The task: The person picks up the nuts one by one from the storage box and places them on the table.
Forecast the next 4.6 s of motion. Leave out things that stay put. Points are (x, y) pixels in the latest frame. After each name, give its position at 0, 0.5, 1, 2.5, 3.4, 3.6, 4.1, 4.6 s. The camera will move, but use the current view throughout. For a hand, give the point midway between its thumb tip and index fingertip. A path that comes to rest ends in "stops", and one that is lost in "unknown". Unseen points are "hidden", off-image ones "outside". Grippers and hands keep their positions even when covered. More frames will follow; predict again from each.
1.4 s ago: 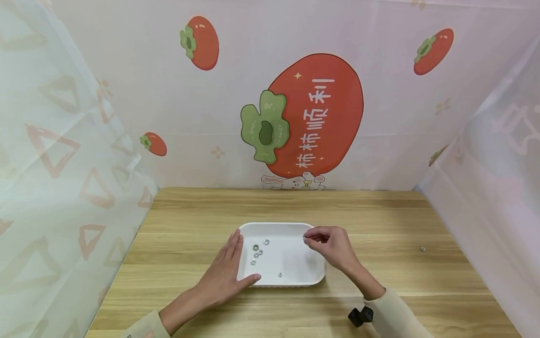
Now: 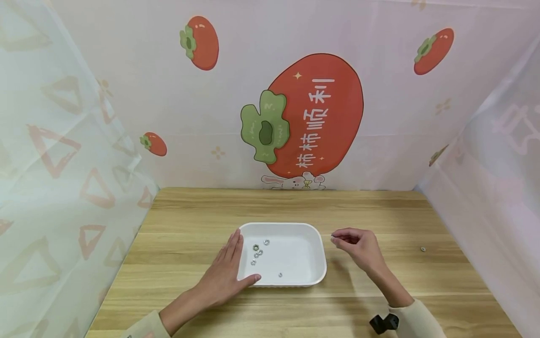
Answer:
small silver nut: (332, 237) (340, 237) (348, 238) (373, 238) (390, 241) (394, 242) (403, 246) (407, 249)
right hand: (329, 239) (337, 240) (345, 241) (370, 240) (388, 243) (392, 245) (403, 248) (408, 252)

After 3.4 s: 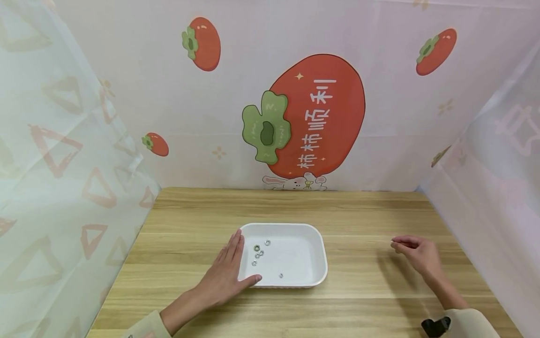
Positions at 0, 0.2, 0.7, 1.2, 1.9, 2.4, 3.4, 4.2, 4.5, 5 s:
small silver nut: (391, 242) (396, 243) (405, 247) (409, 251) (411, 258) hidden hidden hidden hidden (412, 259)
right hand: (390, 244) (394, 246) (405, 249) (409, 253) (411, 260) (412, 262) (401, 252) (365, 240) (356, 239) (339, 242)

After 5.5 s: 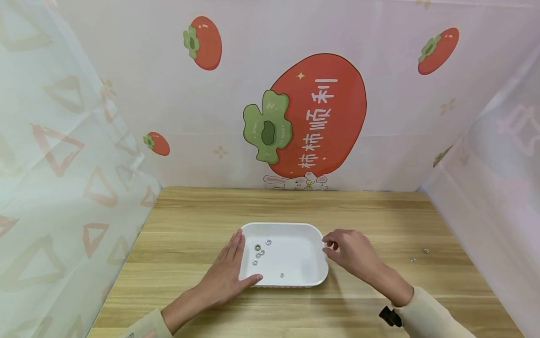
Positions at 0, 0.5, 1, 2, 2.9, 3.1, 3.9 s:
right hand: (322, 248) (305, 254) (292, 261) (284, 274) (281, 276) (282, 277) (283, 271)

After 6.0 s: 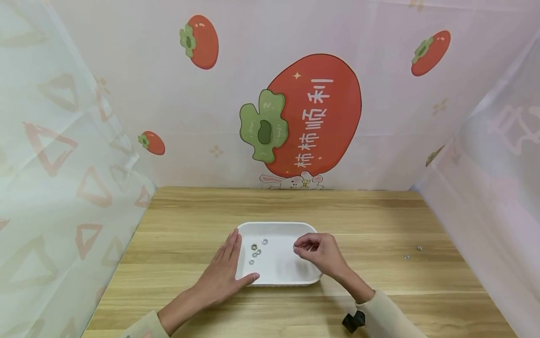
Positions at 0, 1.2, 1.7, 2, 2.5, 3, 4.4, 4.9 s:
small silver nut: (294, 247) (317, 241) (330, 239) (339, 240) (354, 240) (368, 242) hidden hidden
right hand: (290, 251) (314, 244) (327, 243) (336, 243) (352, 243) (366, 244) (398, 258) (398, 261)

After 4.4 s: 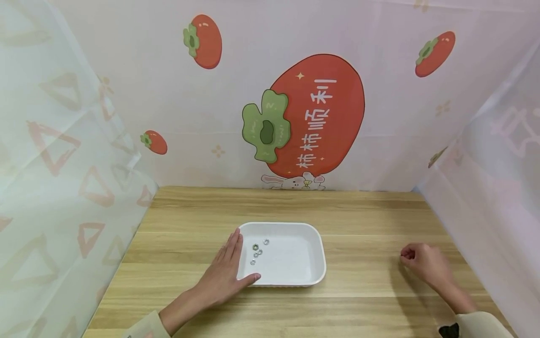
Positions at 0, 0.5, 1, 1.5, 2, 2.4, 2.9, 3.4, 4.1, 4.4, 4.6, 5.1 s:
right hand: (400, 259) (401, 263) (402, 264) (402, 265) (401, 265) (382, 252) (355, 241) (332, 237) (301, 236) (289, 239) (282, 239) (271, 243)

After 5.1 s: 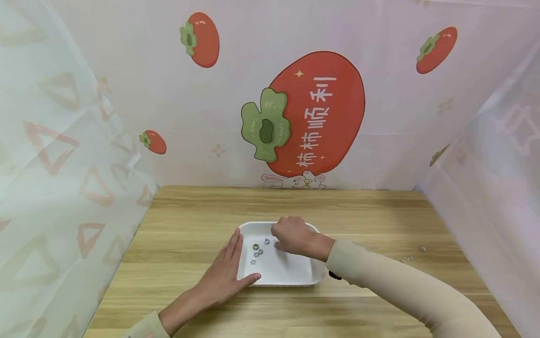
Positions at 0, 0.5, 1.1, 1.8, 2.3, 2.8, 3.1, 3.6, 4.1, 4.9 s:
larger silver hex nut: (267, 241) (267, 241) hidden hidden hidden (275, 240) (280, 239) (284, 242) (288, 243) (293, 242)
right hand: (271, 243) (269, 242) (264, 241) (265, 244) (269, 247) (271, 245) (277, 245) (282, 246) (285, 248) (291, 247)

